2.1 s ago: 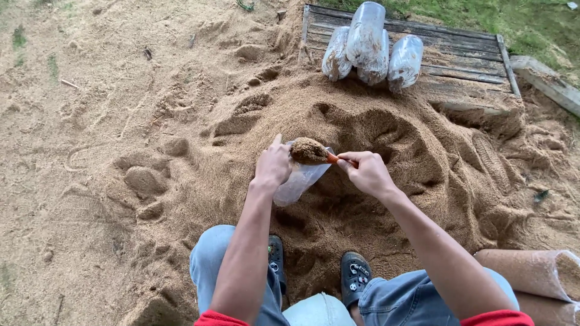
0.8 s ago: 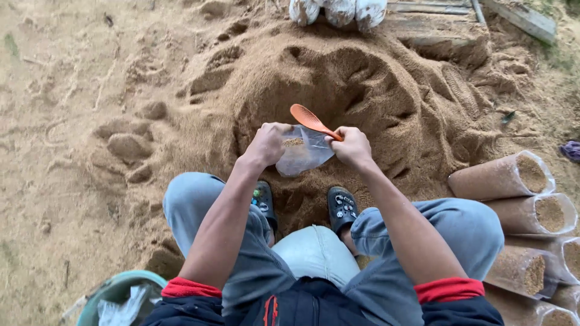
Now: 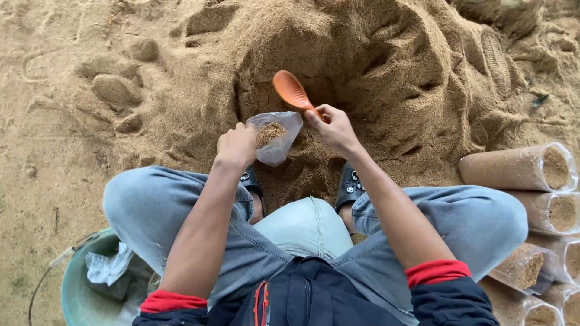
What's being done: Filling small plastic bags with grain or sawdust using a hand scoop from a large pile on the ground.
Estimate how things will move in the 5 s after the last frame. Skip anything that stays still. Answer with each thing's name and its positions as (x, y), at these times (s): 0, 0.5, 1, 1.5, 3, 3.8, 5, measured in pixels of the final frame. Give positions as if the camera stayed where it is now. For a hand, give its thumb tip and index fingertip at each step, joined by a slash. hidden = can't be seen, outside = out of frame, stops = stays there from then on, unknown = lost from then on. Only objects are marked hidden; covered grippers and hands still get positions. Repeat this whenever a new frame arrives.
orange plastic scoop: (296, 96) (357, 149) (329, 164) (331, 130) (308, 98) (324, 99) (277, 104)
clear plastic bag: (274, 137) (278, 131) (284, 129) (282, 129) (283, 135) (275, 125) (272, 134)
left hand: (248, 143)/(248, 132) (272, 144)/(255, 113) (276, 156)/(273, 149) (269, 161)/(270, 160) (275, 160)/(269, 140) (261, 139)/(260, 126) (252, 134)/(256, 133)
right hand: (307, 114)/(307, 118) (366, 157)/(366, 157) (339, 167)/(340, 171) (339, 134)/(342, 141) (307, 122)/(314, 127) (333, 121)/(328, 118) (287, 128)/(284, 125)

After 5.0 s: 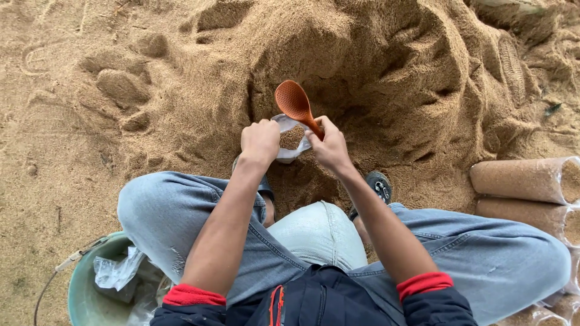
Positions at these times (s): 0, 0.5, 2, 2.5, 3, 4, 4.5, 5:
orange plastic scoop: (298, 108) (317, 77) (353, 148) (344, 165) (351, 141) (359, 146) (333, 172) (343, 129)
clear plastic bag: (291, 139) (293, 125) (299, 122) stops
left hand: (270, 137)/(273, 136) (265, 135)/(266, 131) (294, 156)/(294, 160) (306, 146)/(302, 147) (284, 129)/(272, 126) (280, 121)/(275, 101) (269, 117)/(275, 90) (284, 109)/(275, 111)
right hand: (307, 133)/(305, 129) (318, 109)/(323, 99) (361, 170)/(357, 159) (352, 172)/(350, 168) (368, 156)/(361, 155) (372, 156)/(369, 153) (342, 177)/(338, 177) (354, 139)/(348, 144)

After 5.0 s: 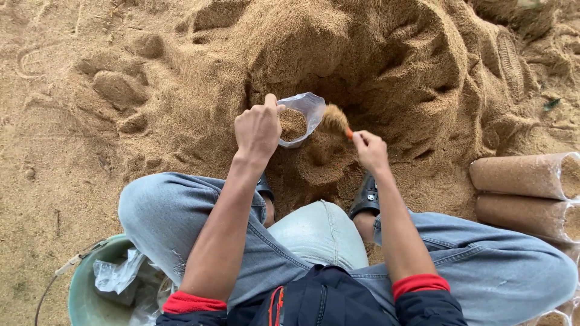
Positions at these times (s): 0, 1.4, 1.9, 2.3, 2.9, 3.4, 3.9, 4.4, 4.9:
orange plastic scoop: (343, 126) (318, 165) (342, 120) (335, 101) (367, 119) (348, 145) (349, 153) (322, 158) (343, 95)
left hand: (282, 107)/(274, 109) (267, 115)/(269, 125) (269, 89)/(278, 124) (270, 105)/(268, 77) (261, 115)/(284, 81) (275, 100)/(272, 80) (276, 99)/(273, 84) (269, 103)/(266, 96) (277, 114)/(269, 115)
right hand: (354, 136)/(348, 142) (327, 171)/(326, 172) (351, 130)/(350, 137) (346, 108)/(345, 112) (371, 142)/(374, 131) (356, 162)/(354, 159) (357, 172)/(353, 168) (324, 164)/(326, 167) (358, 106)/(355, 113)

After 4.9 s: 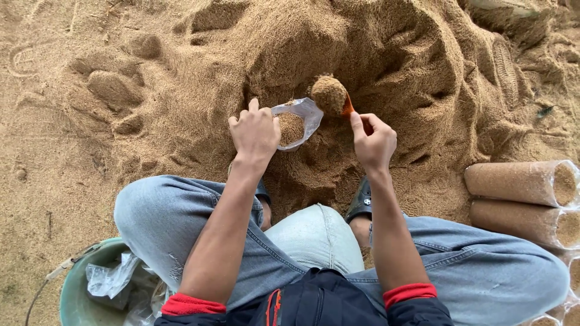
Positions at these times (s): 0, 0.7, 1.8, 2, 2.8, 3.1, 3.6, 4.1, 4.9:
orange plastic scoop: (341, 102) (352, 147) (319, 166) (335, 139) (365, 86) (348, 113) (332, 52) (303, 19) (349, 134)
clear plastic bag: (295, 124) (292, 123) (301, 124) (298, 124) (297, 121) (300, 120) (300, 117) (302, 115) (307, 114)
left hand: (275, 120)/(266, 120) (303, 152)/(290, 146) (293, 115)/(286, 122) (279, 108)/(275, 115) (277, 106)/(274, 110) (280, 108)/(275, 111) (282, 104)/(278, 105) (288, 102)/(283, 102) (299, 110)/(293, 106)
right hand: (355, 113)/(352, 120) (356, 168)/(353, 163) (329, 174)/(326, 174) (346, 150)/(345, 151) (370, 114)/(367, 108) (352, 136)/(351, 127) (343, 84)/(338, 70) (326, 56)/(316, 34) (352, 162)/(352, 147)

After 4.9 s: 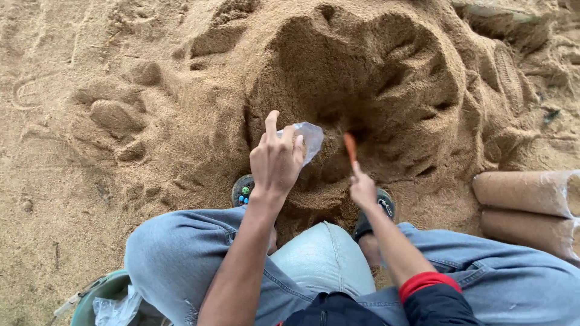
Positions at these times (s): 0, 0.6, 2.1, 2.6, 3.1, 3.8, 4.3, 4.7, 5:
orange plastic scoop: (351, 149) (345, 166) (336, 171) (332, 175) (344, 133) (367, 142) (349, 161) (331, 171) (338, 145)
clear plastic bag: (306, 141) (308, 147) (293, 155) (290, 151) stops
left hand: (298, 138)/(292, 134) (302, 148)/(297, 148) (277, 154)/(264, 151) stops
right hand: (356, 178)/(355, 162) (355, 179)/(346, 180) (340, 197)/(339, 184) (341, 190)/(335, 188) (365, 147)/(355, 159) (370, 171)/(373, 160) (357, 183)/(354, 179) (346, 181)/(340, 187) (355, 156)/(348, 169)

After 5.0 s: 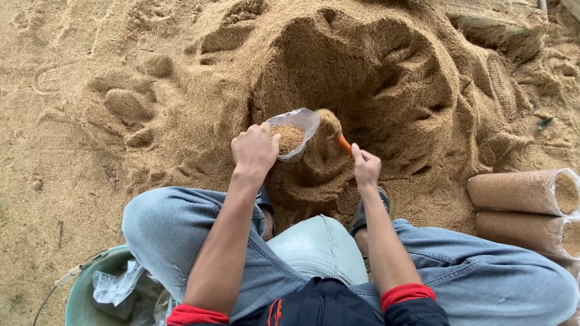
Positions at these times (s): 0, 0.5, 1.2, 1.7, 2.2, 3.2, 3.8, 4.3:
orange plastic scoop: (338, 135) (311, 117) (328, 160) (321, 173) (336, 125) (340, 148) (319, 168) (336, 126)
left hand: (279, 137)/(267, 135) (277, 136)/(267, 133) (280, 141)/(266, 135) (280, 143)/(266, 138) (278, 140)/(265, 123) (275, 142)/(266, 121) (279, 143)/(269, 126) (278, 142)/(268, 130)
right hand: (354, 145)/(347, 158) (342, 132)/(341, 131) (331, 184)/(330, 174) (331, 184)/(326, 183) (352, 137)/(345, 152) (338, 180)/(339, 169) (328, 183)/(324, 182) (355, 137)/(348, 149)

